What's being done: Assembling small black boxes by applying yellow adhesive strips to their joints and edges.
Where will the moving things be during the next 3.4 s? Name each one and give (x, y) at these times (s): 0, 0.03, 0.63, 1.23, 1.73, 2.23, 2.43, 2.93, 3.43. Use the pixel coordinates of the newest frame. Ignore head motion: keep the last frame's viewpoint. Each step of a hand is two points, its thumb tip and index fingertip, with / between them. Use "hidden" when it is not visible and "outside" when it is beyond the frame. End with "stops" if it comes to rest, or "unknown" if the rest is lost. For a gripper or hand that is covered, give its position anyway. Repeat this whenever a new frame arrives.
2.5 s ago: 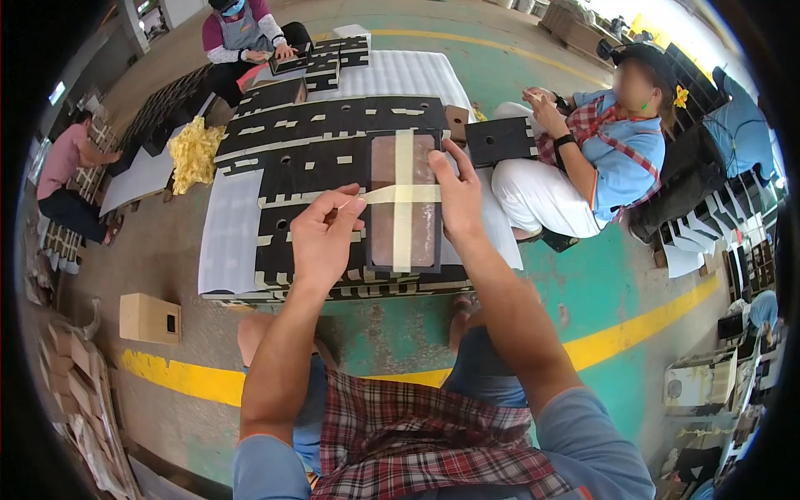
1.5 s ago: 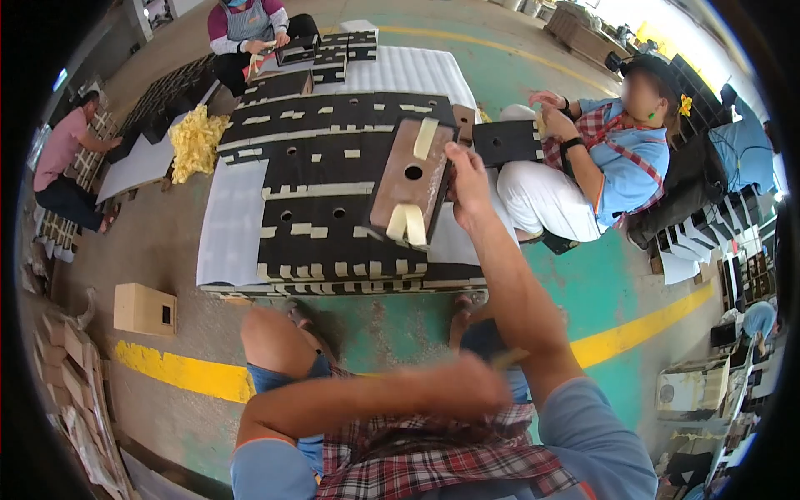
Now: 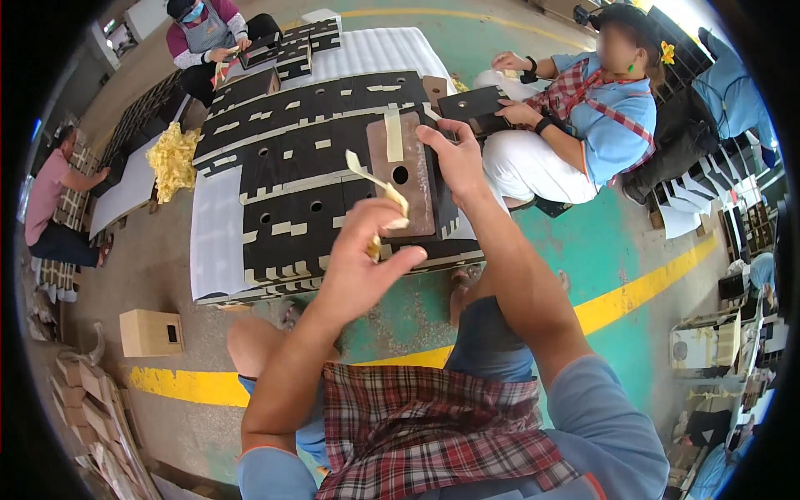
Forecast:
black open-ended box: (408, 175) (406, 175) (390, 201) (377, 215) (383, 247) (378, 225) (370, 228) stops
brown panel with round hole: (400, 175) (399, 175) (383, 205) (374, 219) (387, 251) (378, 225) (369, 227) stops
bunch of yellow masking tape: (385, 200) (380, 196) (336, 205) (321, 188) (231, 181) (244, 192) (257, 198) (317, 209) (316, 296)
left hand: (422, 261)/(411, 226) (412, 250)/(398, 217) (365, 211)/(337, 205) (320, 177)/(313, 176) (210, 171)/(206, 179) (218, 170)/(212, 160) (236, 177)/(236, 144) (323, 197)/(330, 187) (364, 219)/(348, 218)
right hand: (422, 130)/(439, 126) (420, 131)/(437, 126) (393, 154)/(407, 143) (373, 165)/(387, 150) (371, 202)/(362, 180) (382, 166)/(379, 160) (371, 173)/(373, 164) (366, 177)/(370, 175) (365, 173)/(370, 176)

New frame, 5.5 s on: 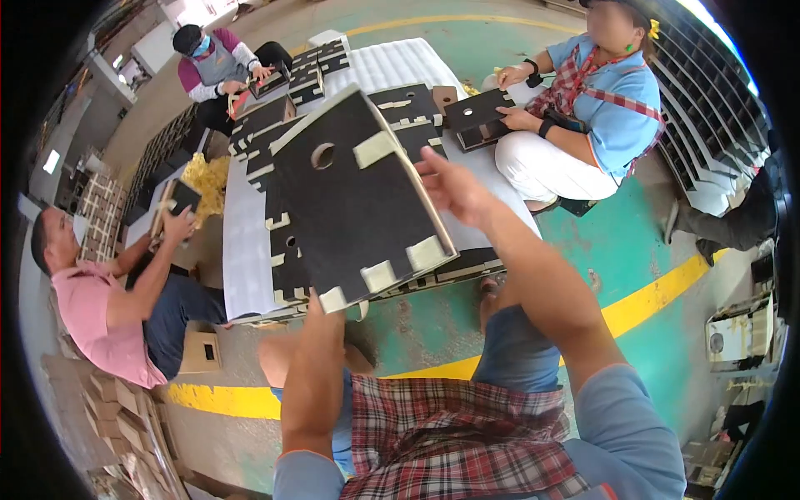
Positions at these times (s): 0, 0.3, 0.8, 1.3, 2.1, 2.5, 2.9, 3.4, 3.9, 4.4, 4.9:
black open-ended box: (360, 200) (389, 201) (401, 236) (401, 278) (493, 172) (460, 209) (447, 223) (414, 237) (397, 231) (410, 226) (399, 230)
brown panel with round hole: hidden hidden (414, 239) (450, 228) (490, 215) (457, 245) (451, 267) (367, 260) (376, 254) (378, 251) hidden
bunch of yellow masking tape: hidden hidden (342, 260) (346, 234) (191, 329) (303, 411) (316, 379) hidden hidden hidden hidden
bunch of yellow masking tape: hidden hidden (416, 232) (443, 221) (471, 208) (442, 240) (436, 264) (409, 259) (376, 253) stops
left hand: (345, 222)/(361, 217) (366, 229)/(384, 223) (329, 208)/(367, 203) (317, 205)/(334, 227) (186, 341)/(176, 330) (294, 413)/(297, 416) (324, 388)/(311, 392) (278, 340)/(248, 302) (327, 211)/(355, 203) (354, 233)/(324, 205) (401, 260)/(389, 232)
right hand: (426, 151)/(412, 171) (413, 147)/(376, 176) (435, 150)/(390, 175) (387, 169)/(382, 212) (494, 143)/(498, 165) (463, 172)/(464, 197) (447, 170)/(429, 196) (436, 162)/(422, 186) (444, 160)/(423, 176) (421, 161)/(412, 181) (420, 170)/(405, 186)

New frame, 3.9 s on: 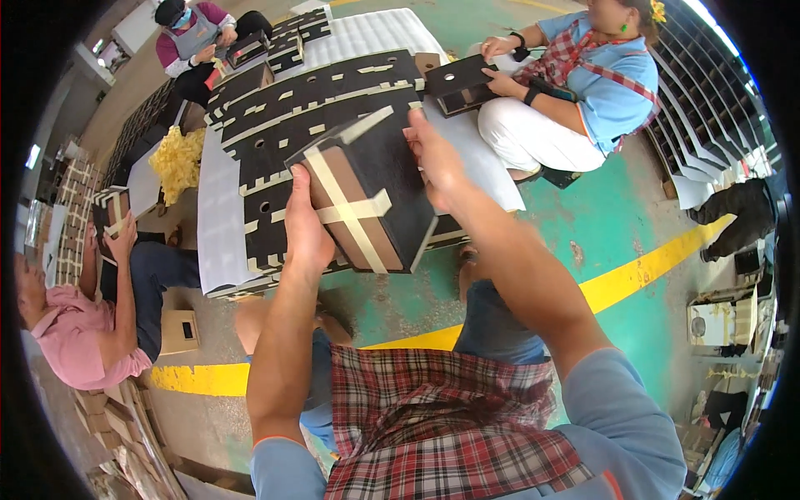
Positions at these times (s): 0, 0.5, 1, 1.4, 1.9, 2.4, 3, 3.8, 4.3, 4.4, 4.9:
black open-ended box: (369, 187) (383, 183) (371, 185) (365, 184) (358, 180) (364, 184) (382, 177) (405, 181) (427, 174) (443, 165) (407, 193)
brown panel with round hole: (346, 212) (348, 209) hidden hidden hidden hidden hidden (403, 209) (435, 188) (449, 180) (415, 214)
bunch of yellow masking tape: (346, 211) (348, 205) (342, 208) (336, 210) (334, 196) (345, 207) (361, 221) (373, 226) (296, 213) (253, 214) (317, 215)
left hand: (294, 165)/(324, 159) (320, 186)/(288, 156) (372, 218)/(359, 186) (354, 205)/(337, 206) (335, 184)/(324, 202) (348, 198)/(337, 210) (365, 223)/(361, 229) (351, 229)/(351, 245) (241, 237)/(237, 248) (151, 287)/(158, 296) (321, 238)/(280, 182)
right hand: (421, 113)/(399, 132) (395, 113)/(385, 137) (393, 123)/(379, 142) (391, 124)/(380, 148) (383, 124)/(380, 152) (386, 127)/(384, 157) (405, 114)/(397, 135) (433, 94)/(413, 123) (435, 90)/(418, 117) (460, 88)/(433, 111) (425, 107)/(400, 131)

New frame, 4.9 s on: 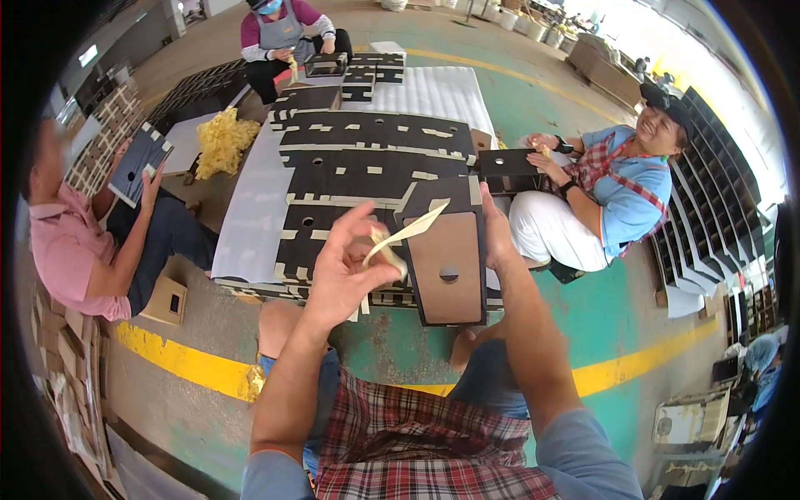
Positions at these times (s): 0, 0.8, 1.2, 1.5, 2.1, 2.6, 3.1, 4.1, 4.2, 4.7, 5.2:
black open-ended box: (446, 250) (457, 227) (455, 233) (475, 209) (474, 205) (464, 206) (483, 205) (431, 219) (423, 217) (427, 231) (422, 267)
brown panel with round hole: (385, 242) (385, 242) (385, 242) (385, 242) (368, 249) (362, 277) hidden hidden hidden hidden hidden
brown panel with round hole: (448, 270) (439, 235) (424, 242) (346, 218) (356, 226) (364, 267) hidden hidden hidden hidden hidden
bunch of yellow masking tape: (390, 244) (368, 289) (404, 320) (337, 293) (334, 272) (290, 277) (229, 283) (218, 362) (222, 311) (356, 264) (368, 245)
left hand: (390, 264)/(364, 204) (368, 222)/(379, 215) (453, 277)/(437, 267) (377, 247)/(357, 249) (418, 256)/(388, 263) (402, 262)/(396, 256) (194, 217)/(202, 215) (192, 316)/(198, 310) (192, 255)/(197, 238) (351, 208)/(355, 208) (405, 248)/(393, 218)
right hand: (485, 184)/(455, 196) (513, 178)/(482, 186) (503, 178)/(480, 194) (532, 176)/(504, 185) (533, 169)/(517, 181) (513, 172)/(503, 167) (534, 172)/(518, 164) (475, 171)/(457, 180) (472, 171)/(446, 177) (487, 172)/(456, 186) (416, 228)/(434, 237)

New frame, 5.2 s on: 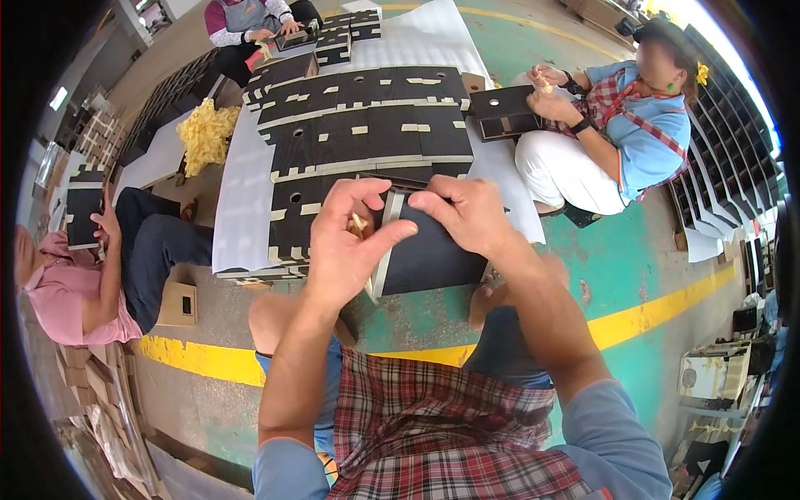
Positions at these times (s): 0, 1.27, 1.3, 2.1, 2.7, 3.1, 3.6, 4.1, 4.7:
black open-ended box: (425, 240) (417, 219) (417, 218) (409, 234) (402, 247) (408, 244) (401, 242) (408, 238) (411, 229)
bunch of yellow masking tape: (359, 225) (363, 243) (363, 243) (344, 241) (338, 245) (333, 242) (324, 238) (342, 235) (337, 235)
left hand: (402, 222)/(383, 191) (404, 228)/(374, 208) (404, 227)/(372, 207) (375, 219)/(361, 215) (371, 233)/(345, 221) (367, 226)/(344, 226) (363, 222)/(337, 210) (376, 220)/(374, 210) (379, 217)/(375, 197)
right hand: (411, 198)/(434, 204) (410, 212)/(436, 205) (410, 212)/(436, 205) (403, 224)/(432, 212) (393, 239)/(424, 223) (397, 233)/(430, 222) (394, 225)/(425, 214) (400, 218)/(426, 210) (399, 207)/(431, 207)

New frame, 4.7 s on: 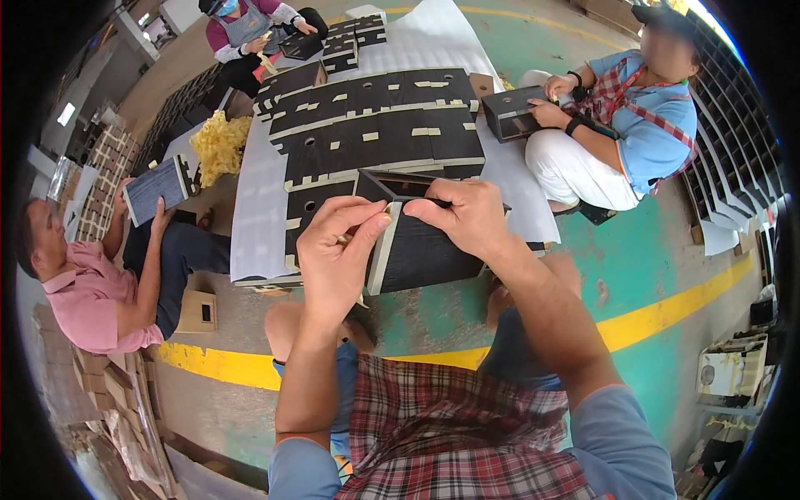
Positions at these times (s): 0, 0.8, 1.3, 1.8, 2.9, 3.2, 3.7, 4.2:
black open-ended box: (419, 232) (424, 240) (474, 175) (440, 206) (432, 232) (429, 231) (418, 235) (414, 241)
bunch of yellow masking tape: (345, 240) (350, 254) (239, 274) (328, 229) (357, 225) (353, 222) (334, 222) (339, 229)
left hand: (386, 221)/(380, 202) (381, 234)/(381, 230) (175, 251)/(189, 238) (356, 217)/(347, 192) (374, 210)/(366, 203) (368, 207)/(361, 204) (372, 217)/(360, 217) (363, 223)/(359, 220)
right hand: (405, 211)/(438, 210) (415, 191)/(435, 200) (512, 118)/(492, 138) (450, 152)/(455, 173) (397, 231)/(424, 219) (391, 231)/(420, 220) (390, 238)/(416, 227) (391, 244)/(412, 231)

